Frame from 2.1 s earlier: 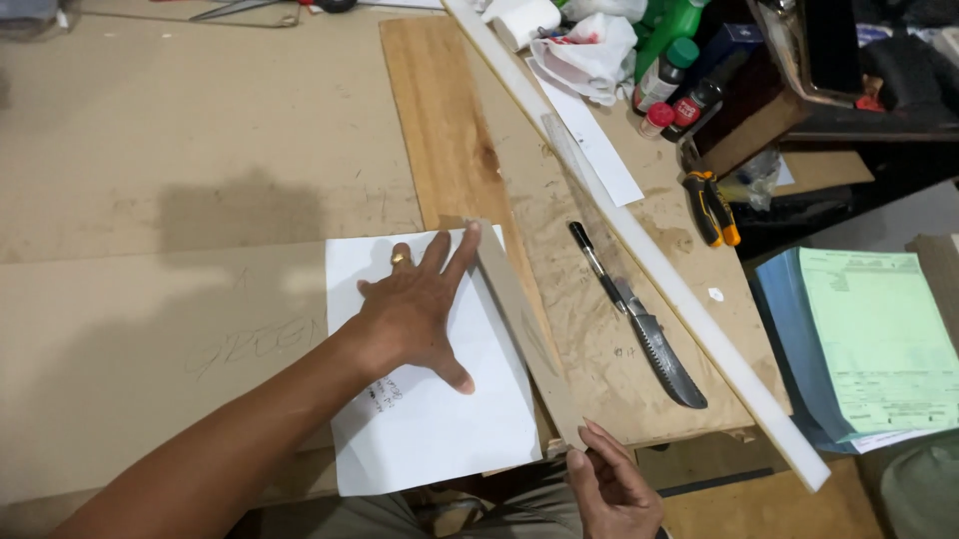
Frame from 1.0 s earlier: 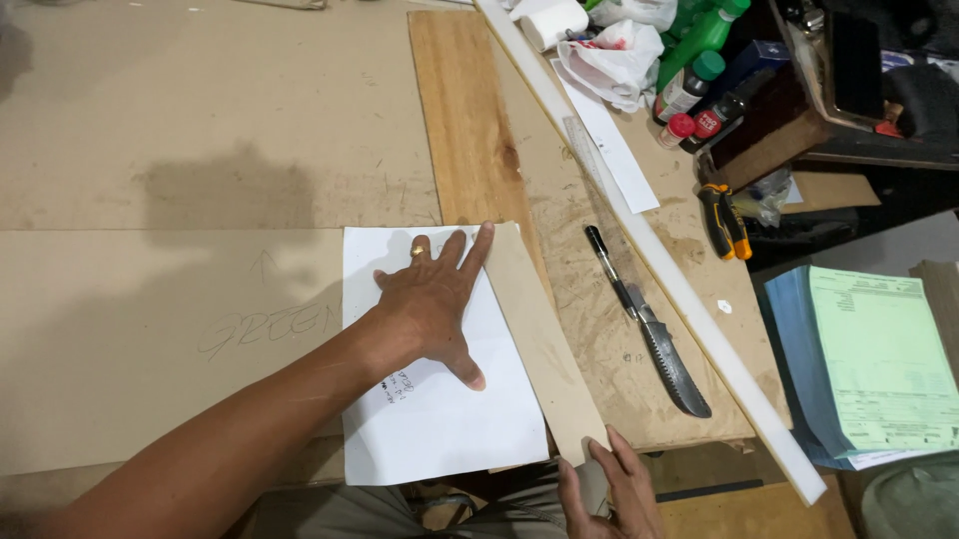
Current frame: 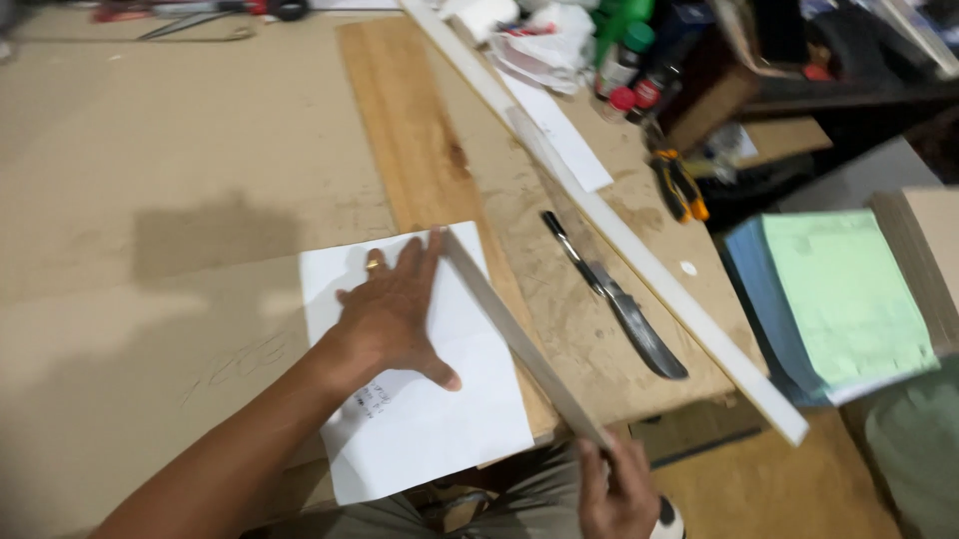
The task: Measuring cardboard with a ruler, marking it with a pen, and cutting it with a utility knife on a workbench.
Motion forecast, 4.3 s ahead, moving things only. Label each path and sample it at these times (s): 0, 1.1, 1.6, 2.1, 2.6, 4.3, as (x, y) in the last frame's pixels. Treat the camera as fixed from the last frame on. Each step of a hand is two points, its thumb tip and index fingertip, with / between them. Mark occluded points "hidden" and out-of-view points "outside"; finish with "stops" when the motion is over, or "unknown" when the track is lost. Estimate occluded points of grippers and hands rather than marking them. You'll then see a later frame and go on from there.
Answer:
narrow cardboard strip: (524, 341) (565, 357) (486, 365) (487, 339) (482, 330) (486, 324)
left hand: (455, 393)/(434, 229) (465, 394)/(433, 233) (466, 393)/(443, 246) (472, 390)/(455, 251) stops
right hand: (591, 442)/(598, 432) (659, 460)/(678, 436) (535, 455)/(540, 440) (477, 454)/(520, 431) (472, 447)/(510, 426) (481, 443)/(518, 424)

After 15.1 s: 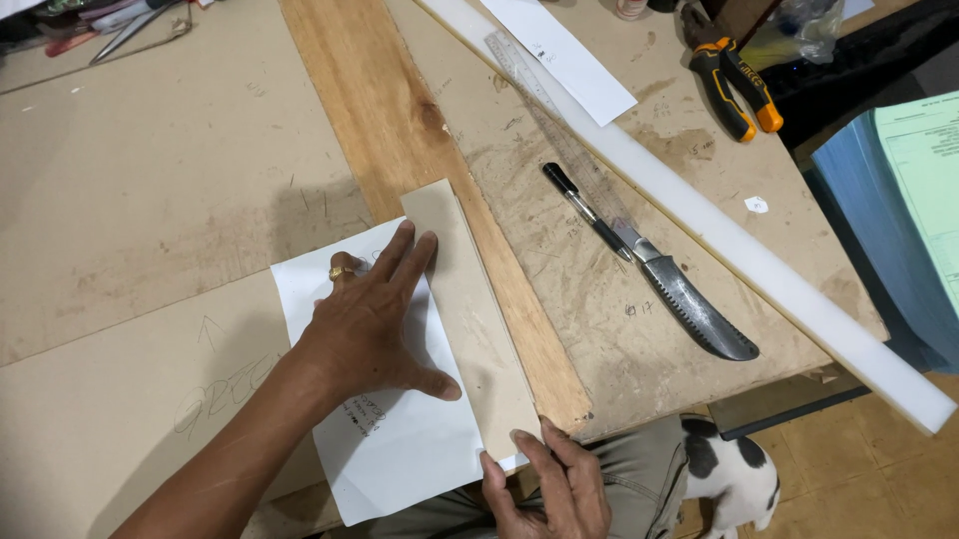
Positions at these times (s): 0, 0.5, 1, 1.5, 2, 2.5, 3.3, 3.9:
narrow cardboard strip: (470, 317) (470, 319) (480, 326) (483, 325) (473, 324) (470, 323) (472, 297) (461, 296)
black utility knife: (691, 301) (691, 301) (691, 301) (691, 301) (657, 278) (679, 320) (579, 236) (539, 235)
left hand: (458, 403)/(427, 238) (457, 402)/(428, 238) (482, 362)/(437, 240) (499, 363)/(453, 243) (487, 396)/(445, 235) (487, 391)/(443, 242) (509, 389)/(439, 203) (481, 382)/(446, 228)
right hand: (486, 450)/(516, 437) (488, 452)/(516, 438) (492, 450)/(527, 434) (492, 444)/(529, 427) (663, 310)/(681, 265) (664, 333)/(673, 294) (568, 239)/(577, 211) (541, 249)/(546, 215)

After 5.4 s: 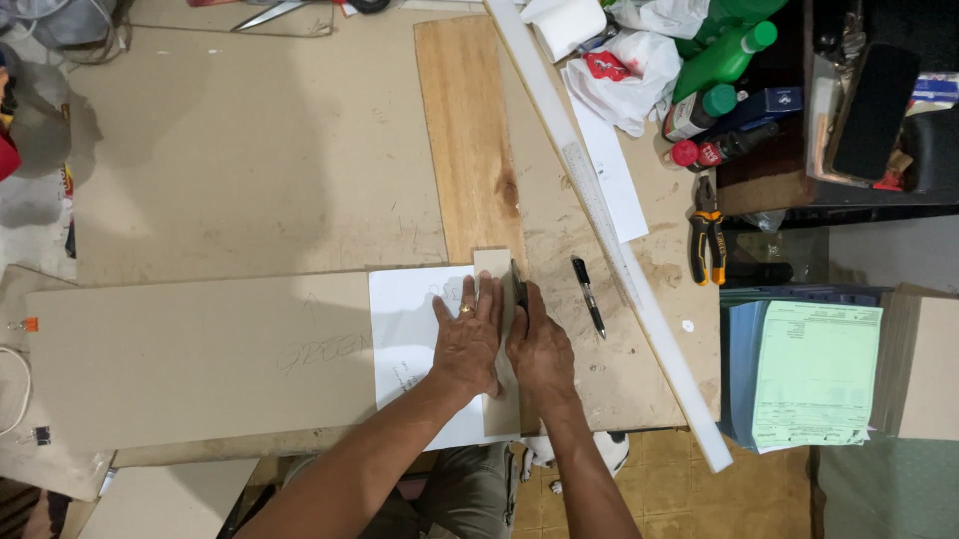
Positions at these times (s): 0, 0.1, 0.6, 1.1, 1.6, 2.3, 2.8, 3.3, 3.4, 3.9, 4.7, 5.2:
black utility knife: (521, 299) (522, 298) (524, 299) (521, 299) (523, 323) (530, 442) (539, 479) (576, 366) (588, 366) (599, 402) (521, 309) (519, 303)
right hand: (518, 311)/(530, 285) (519, 310)/(530, 284) (524, 316)/(536, 287) (518, 312)/(530, 285) (519, 336)/(532, 310) (523, 455)/(537, 423) (532, 482)/(546, 449) (570, 374)/(582, 345) (580, 372)/(594, 346) (592, 414)/(603, 393) (517, 326)/(529, 296) (516, 318)/(528, 290)

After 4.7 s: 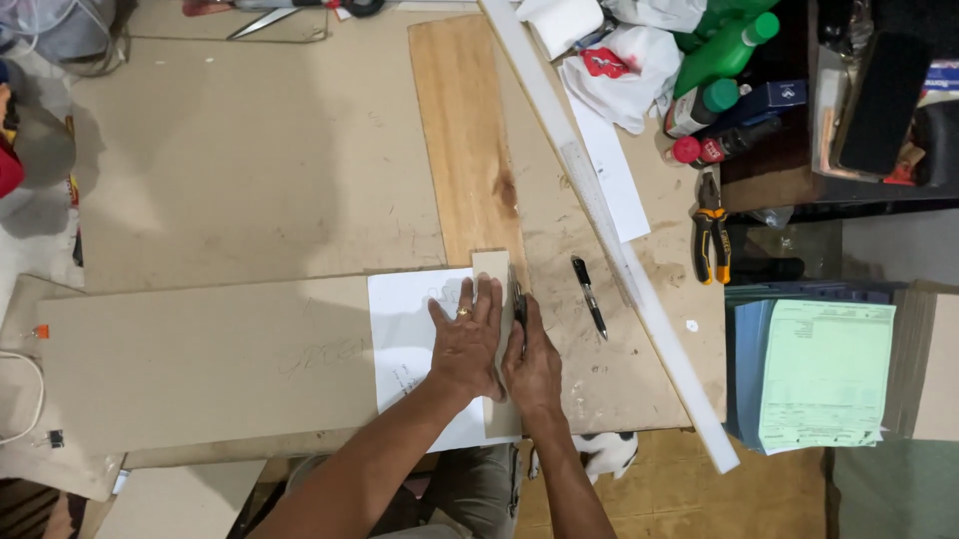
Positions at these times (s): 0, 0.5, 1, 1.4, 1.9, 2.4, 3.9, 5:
black utility knife: (520, 308) (519, 302) (525, 347) (532, 437) (530, 460) (532, 329) (523, 336) (542, 377)
right hand: (517, 325)/(529, 295) (515, 317)/(528, 289) (518, 363)/(531, 337) (523, 456)/(542, 425) (527, 479)/(540, 446) (524, 344)/(540, 312) (517, 350)/(530, 326) (533, 395)/(546, 361)

